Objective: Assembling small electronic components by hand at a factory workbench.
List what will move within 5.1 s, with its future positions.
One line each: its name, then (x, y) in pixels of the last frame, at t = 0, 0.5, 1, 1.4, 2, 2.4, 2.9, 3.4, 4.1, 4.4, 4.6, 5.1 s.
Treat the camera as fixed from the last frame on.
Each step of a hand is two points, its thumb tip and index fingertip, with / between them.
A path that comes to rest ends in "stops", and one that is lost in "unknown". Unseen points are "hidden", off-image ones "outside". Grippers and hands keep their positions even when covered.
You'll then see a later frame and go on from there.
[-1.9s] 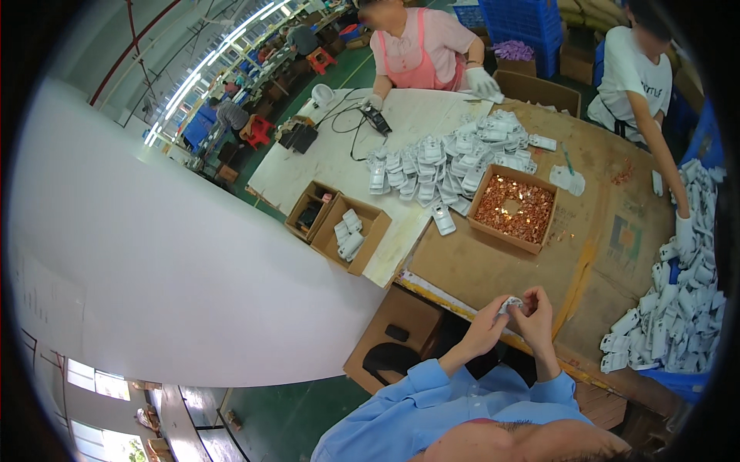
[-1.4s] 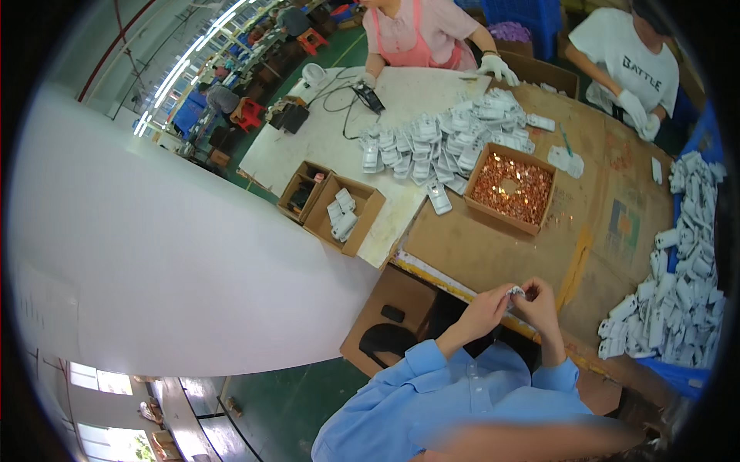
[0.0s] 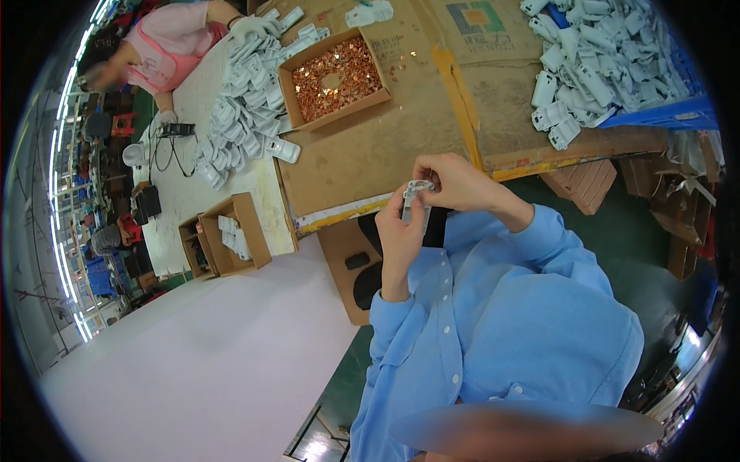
white plastic housing: (416, 200) (417, 200) (415, 192) (419, 188) (416, 190) (417, 191) (309, 193) hidden hidden hidden hidden hidden
white plastic housing: (564, 134) (564, 134) (564, 134) (564, 134) (564, 134) (564, 134) (564, 134) (564, 134) (564, 134) (564, 134) (566, 132) (474, 159)
left hand: (418, 197)/(416, 182) (419, 198)/(416, 182) (418, 192)/(415, 177) (423, 192)/(420, 179) (421, 193)/(414, 178) (420, 194)/(414, 179) (298, 187)/(304, 182) (203, 155)/(193, 159) (346, 151)/(337, 144) (355, 149)/(347, 143) (352, 148)/(346, 143) (428, 188)/(411, 164)
right hand: (423, 194)/(424, 181) (424, 194)/(423, 182) (423, 187)/(422, 176) (426, 186)/(424, 175) (422, 189)/(417, 178) (422, 190)/(418, 180) (430, 149)/(433, 130) (429, 153)/(435, 139) (429, 144)/(436, 130) (536, 139)/(544, 128) (549, 147)/(553, 138) (461, 156)/(465, 150)

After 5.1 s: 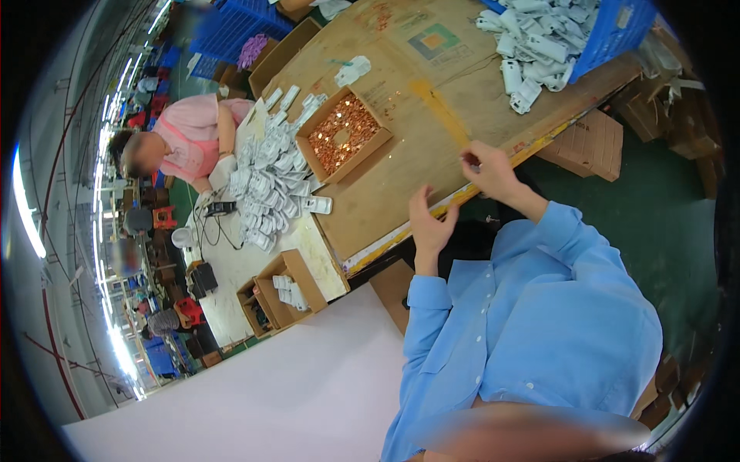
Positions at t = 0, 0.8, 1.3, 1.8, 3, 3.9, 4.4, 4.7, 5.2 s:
white plastic housing: (471, 159) (377, 198) (375, 199) (375, 197) (376, 196) (374, 198) (382, 193) (439, 191) (451, 193)
small copper contact: hidden hidden hidden hidden hidden (405, 148) (461, 164) (447, 176) hidden
left hand: (448, 203)/(426, 186) (388, 195)/(377, 188) (389, 195)/(375, 190) (391, 192)/(379, 188) (392, 190)/(379, 188) (386, 193)/(375, 188) (389, 191)/(382, 181) (445, 197)/(440, 179) (459, 201)/(454, 178)
right hand: (463, 163)/(465, 157) (363, 125)/(361, 121) (357, 119)/(356, 121) (365, 115)/(363, 115) (359, 119)/(352, 118) (409, 144)/(402, 142) (464, 158)/(456, 154) (454, 177)/(448, 169) (458, 185)/(450, 178)

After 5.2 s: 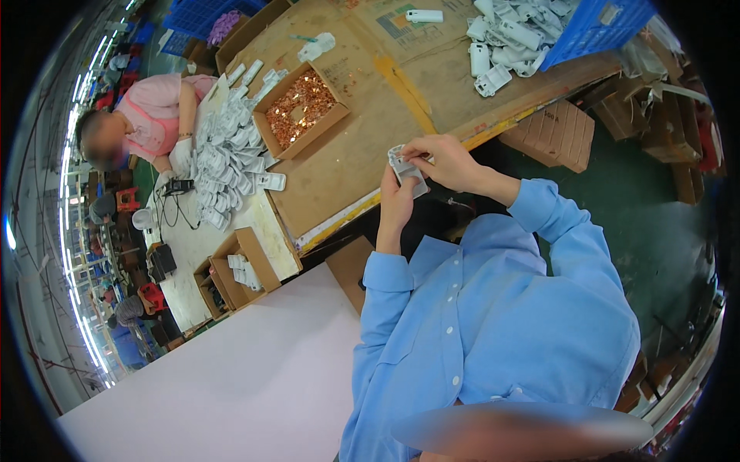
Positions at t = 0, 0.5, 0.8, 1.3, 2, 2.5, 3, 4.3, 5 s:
white plastic housing: (406, 169) (414, 172) (420, 174) (427, 174) (429, 174) (430, 172) stops
left hand: (415, 178)/(411, 154) (421, 179)/(418, 155) (427, 181)/(424, 156) (433, 181)/(434, 160) (435, 173)/(436, 162) (437, 171)/(438, 162) (436, 171)/(437, 160) (427, 162)/(437, 160) (430, 162)/(439, 160)
right hand: (414, 161)/(406, 153) (421, 164)/(413, 155) (425, 167)/(417, 157) (434, 167)/(427, 159) (433, 167)/(427, 159) (434, 168)/(426, 158) (437, 166)/(427, 154) (432, 162)/(429, 146) (436, 160)/(439, 145)

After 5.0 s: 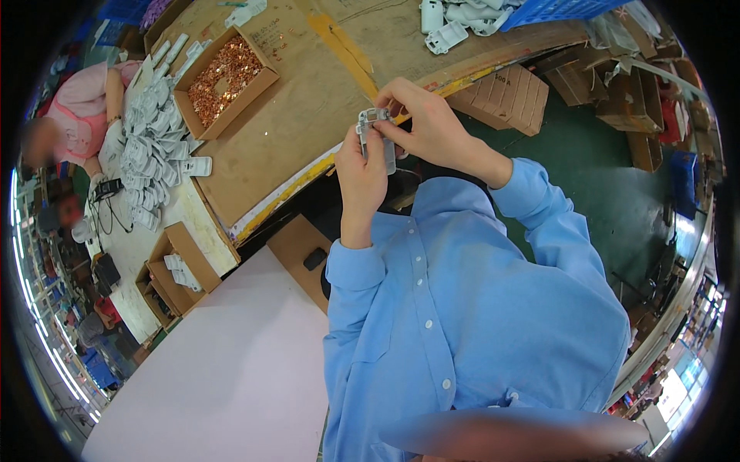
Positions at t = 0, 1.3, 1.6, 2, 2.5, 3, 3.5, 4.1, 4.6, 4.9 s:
white plastic housing: (376, 134) (375, 139) (376, 141) (352, 151) hidden hidden hidden hidden hidden hidden
white plastic housing: (446, 37) (446, 37) (446, 37) (446, 37) (428, 47) (408, 59) (265, 147) (255, 155) stops
left hand: (373, 127)/(384, 124) (376, 131)/(387, 130) (377, 136)/(386, 131) (352, 156)/(350, 161) (169, 184)/(178, 191) (214, 156)/(186, 159) (281, 143)/(272, 134) (266, 150)/(263, 144) stops
right hand: (381, 125)/(384, 107) (381, 125)/(385, 114) (380, 129)/(384, 117) (373, 132)/(370, 118) (458, 56)/(439, 43) (416, 69)/(413, 58) (277, 125)/(276, 119) (232, 70)/(230, 71) (237, 73)/(237, 73) (213, 107)/(215, 102)

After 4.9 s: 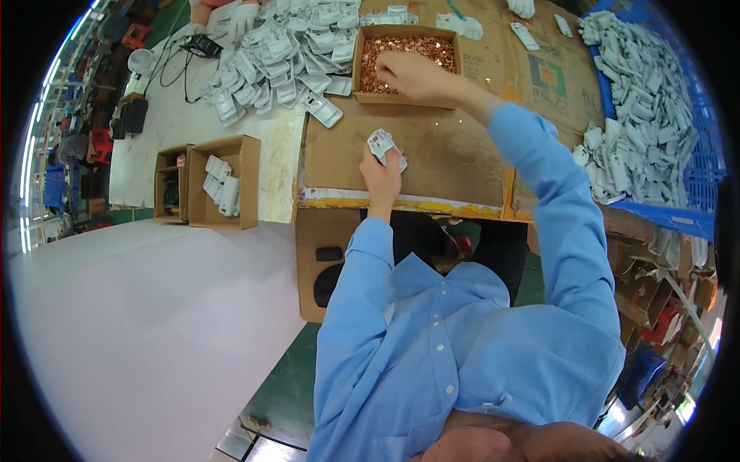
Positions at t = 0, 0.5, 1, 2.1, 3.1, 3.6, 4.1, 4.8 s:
white plastic housing: (385, 149) (439, 186) (491, 241) (516, 315) (519, 325) (502, 283) hidden hidden
left hand: (392, 149)/(389, 138) (435, 177)/(433, 162) (472, 214)/(474, 201) (497, 261)/(505, 251) (497, 270)/(502, 257) (486, 255)/(487, 237) (297, 92)/(291, 103) (344, 107)/(326, 97)
right hand: (383, 77)/(384, 73) (443, 167)/(442, 166) (475, 212)/(478, 204) (504, 260)/(511, 249) (505, 275)/(511, 260) (485, 254)/(481, 243) (488, 181)/(500, 163) (490, 181)/(503, 162)

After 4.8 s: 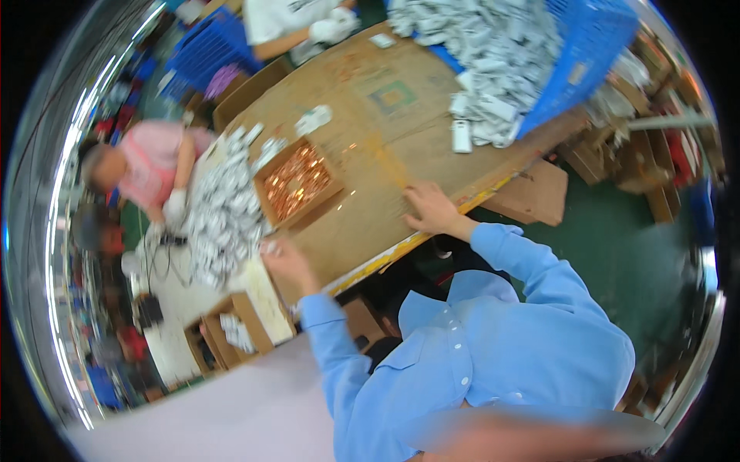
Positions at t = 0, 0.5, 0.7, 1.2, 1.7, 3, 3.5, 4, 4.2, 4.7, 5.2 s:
white plastic housing: (462, 136) (455, 131) (431, 153) (363, 218) (316, 248) stops
small copper contact: hidden hidden hidden hidden hidden hidden hidden hidden (304, 224) (315, 235) (316, 234)
left hand: (279, 241)/(264, 241) (358, 242)/(333, 243) (357, 242)/(336, 242) (362, 241)/(347, 240) (314, 243)/(317, 246) (317, 236)/(322, 244) (316, 237)/(322, 246) (317, 236)/(322, 243) (317, 238)/(320, 245) stops
right hand: (409, 215)/(407, 193) (470, 151)/(455, 138) (460, 139)/(452, 133) (372, 205)/(373, 199) (321, 199)/(321, 194) (290, 166)/(294, 161) (291, 168)/(293, 162) (286, 179)/(291, 175) (296, 218)/(301, 219) (318, 233)/(317, 232) (322, 233)/(319, 230)

